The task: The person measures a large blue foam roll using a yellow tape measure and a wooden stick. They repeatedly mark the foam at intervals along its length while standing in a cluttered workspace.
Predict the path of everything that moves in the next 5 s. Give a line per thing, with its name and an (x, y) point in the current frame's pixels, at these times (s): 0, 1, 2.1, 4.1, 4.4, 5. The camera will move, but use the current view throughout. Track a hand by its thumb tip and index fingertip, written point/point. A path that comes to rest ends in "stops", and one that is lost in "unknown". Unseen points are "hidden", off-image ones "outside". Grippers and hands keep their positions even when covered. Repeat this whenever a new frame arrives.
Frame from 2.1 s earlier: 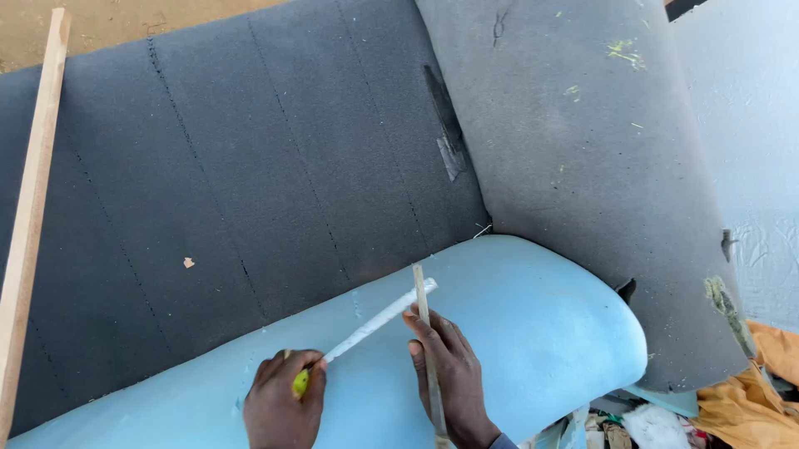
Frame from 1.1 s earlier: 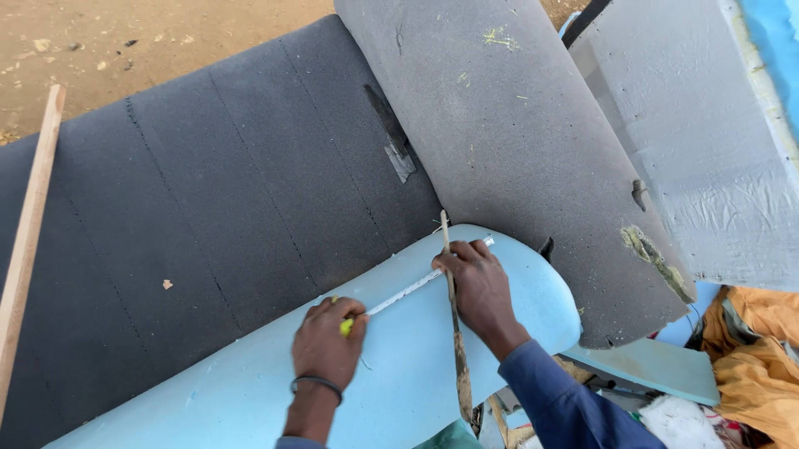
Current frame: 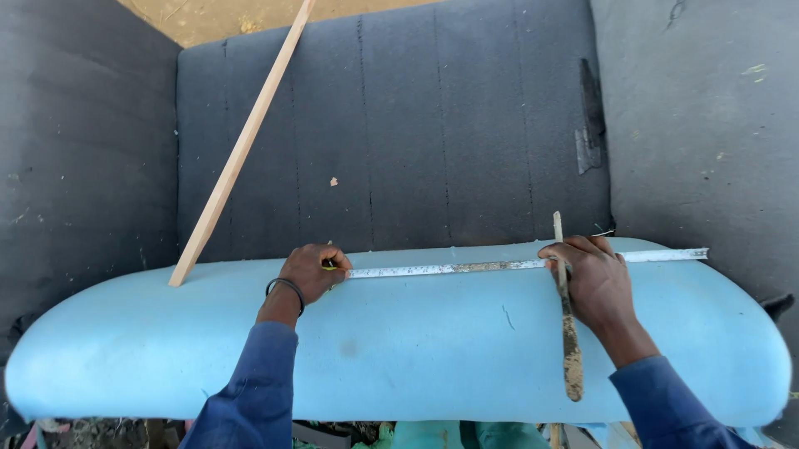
yellow tape measure: (330, 264) (332, 264) (334, 274) (332, 269) (333, 265) (256, 281)
hacksaw blade knife with wrapped handle: (566, 307) (556, 290) (500, 307) hidden (515, 405) (578, 250)
left hand: (347, 273)/(351, 270) (348, 277)/(351, 278) (348, 276)/(353, 278) (346, 270)/(350, 273) (346, 268)/(349, 271) (276, 284)/(284, 281)
right hand: (550, 260)/(544, 254) (534, 237)/(542, 215) (480, 286)/(468, 272) unknown

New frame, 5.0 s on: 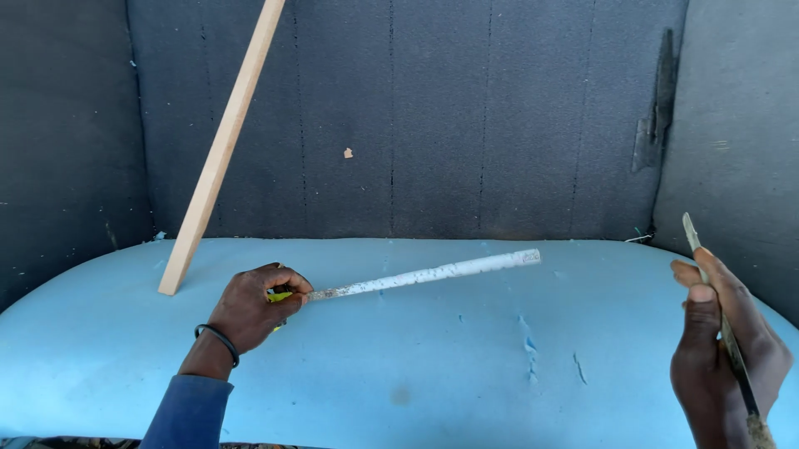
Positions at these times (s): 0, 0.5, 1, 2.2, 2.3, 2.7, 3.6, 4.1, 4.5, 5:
yellow tape measure: (278, 297) (260, 326) (249, 334) (319, 343) (320, 344) (304, 340) (287, 337) stops
hacksaw blade knife with wrapped handle: (732, 347) (612, 369) (562, 372) outside outside (382, 437) outside (432, 436) (445, 379) (435, 422)
left hand: (303, 300)/(311, 295) (282, 332)/(292, 331) (278, 337)/(288, 334) (337, 343)/(339, 342) (338, 342)/(340, 342) (327, 335)/(331, 333) (310, 327)/(312, 323) stops
right hand: (689, 290)/(704, 252) (568, 316)/(556, 293) (528, 344)/(524, 335) (380, 434)/(379, 388) (379, 434)/(374, 387) outside/(377, 406) (371, 414)/(368, 378) (373, 380)/(376, 346) (373, 339)/(373, 315) (376, 369)/(374, 337)

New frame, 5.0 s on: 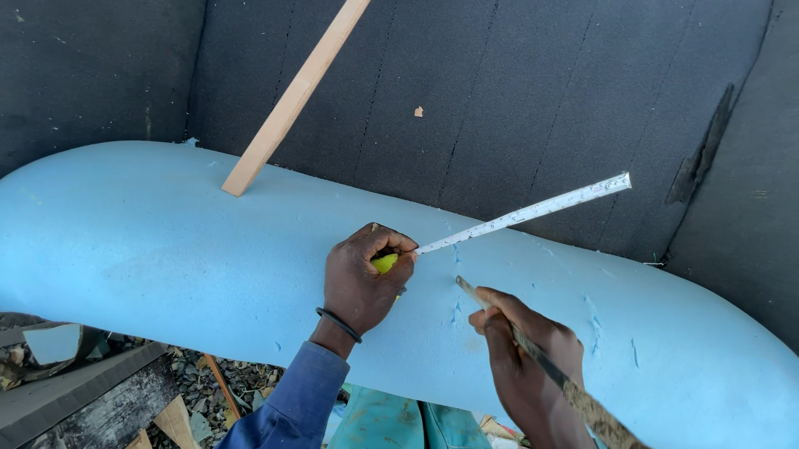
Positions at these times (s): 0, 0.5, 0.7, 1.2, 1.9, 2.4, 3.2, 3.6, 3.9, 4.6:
yellow tape measure: (385, 263) (385, 262) (385, 262) (388, 261) (388, 265) (389, 256) (389, 254) (393, 252) (390, 255) (358, 305)
hacksaw blade knife with wrapped handle: (549, 368) (529, 383) (513, 370) (490, 412) (464, 409) outside outside (460, 383) (458, 429) (453, 383)
left hand: (411, 256)/(415, 250) (413, 255)/(416, 251) (414, 254)/(415, 251) (414, 254)/(417, 253) (416, 253)/(419, 251) (415, 250)/(416, 248) (414, 250)/(414, 248) (418, 251)/(421, 247) (412, 254)/(414, 251) (385, 300)/(387, 294)
right hand: (490, 310)/(481, 283) (491, 322)/(480, 290) (486, 314)/(471, 281) (479, 385)/(476, 337) (464, 424)/(469, 377) outside/(485, 407) (464, 440)/(461, 405) (471, 384)/(456, 367) (473, 448)/(484, 422) (448, 398)/(449, 405)

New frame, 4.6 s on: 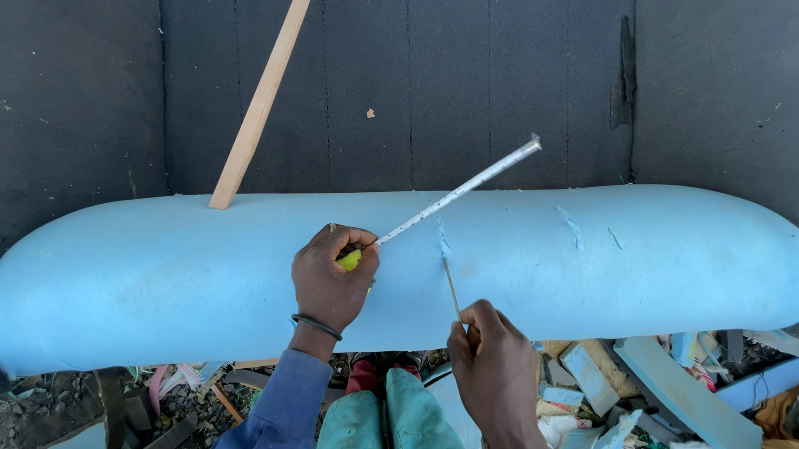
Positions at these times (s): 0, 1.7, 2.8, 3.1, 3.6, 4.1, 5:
yellow tape measure: (350, 259) (363, 254) stops
hacksaw blade knife with wrapped handle: (458, 312) (470, 327) (460, 369) (456, 362) (457, 383) (455, 383) (450, 366)
right hand: (458, 326)/(461, 332) (460, 349)/(465, 360) (461, 392)/(466, 394) (457, 380)/(460, 385) (458, 400)/(463, 407) (456, 406)/(459, 411) (450, 387)/(451, 393)

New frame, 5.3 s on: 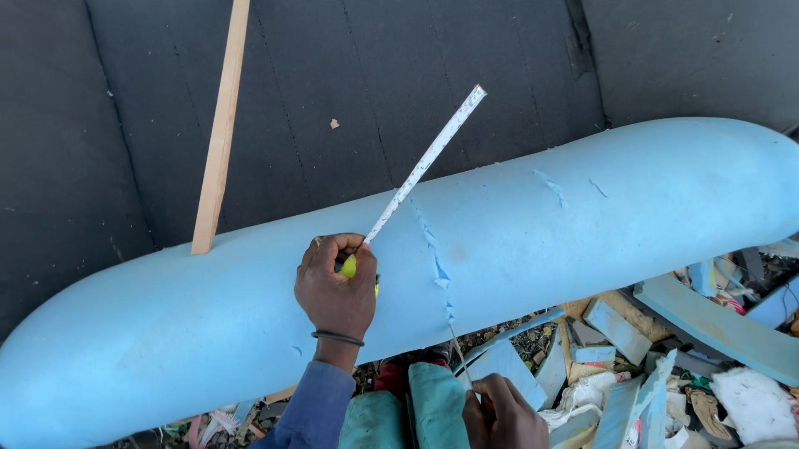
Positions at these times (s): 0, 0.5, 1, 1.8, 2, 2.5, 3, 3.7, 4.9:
hacksaw blade knife with wrapped handle: (466, 372) (462, 374) (465, 338) (465, 345) (467, 357) (464, 363) stops
right hand: (468, 393)/(475, 401) (462, 396)/(463, 399) (473, 358)/(476, 367) (467, 366)/(469, 381) (469, 384)/(471, 378) (467, 386)/(474, 387) (471, 392)/(476, 398) (470, 388)/(480, 398) (466, 384)/(473, 382)

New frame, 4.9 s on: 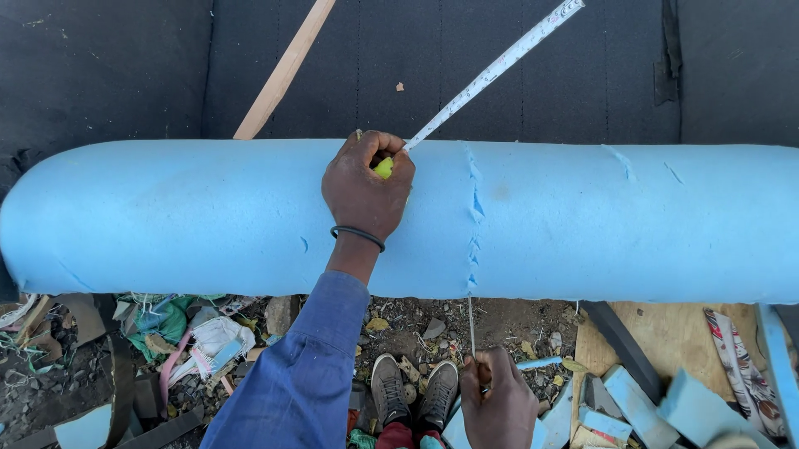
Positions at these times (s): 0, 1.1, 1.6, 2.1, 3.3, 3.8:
yellow tape measure: (383, 168) (381, 167) (381, 168) (377, 173) (371, 204) (445, 204)
hacksaw blade knife with wrapped handle: (473, 345) (473, 335) (470, 338) (608, 282) (616, 252) (624, 251)
left hand: (402, 155)/(401, 152) (399, 155)/(401, 154) (401, 154)/(403, 153) (402, 155)/(402, 155) (401, 168)/(398, 159) (476, 166)/(474, 144)
right hand: (470, 364)/(477, 365) (470, 350)/(477, 357) (473, 357)/(472, 361) (611, 266)/(609, 276) (624, 195)/(608, 206) (626, 189)/(612, 201)

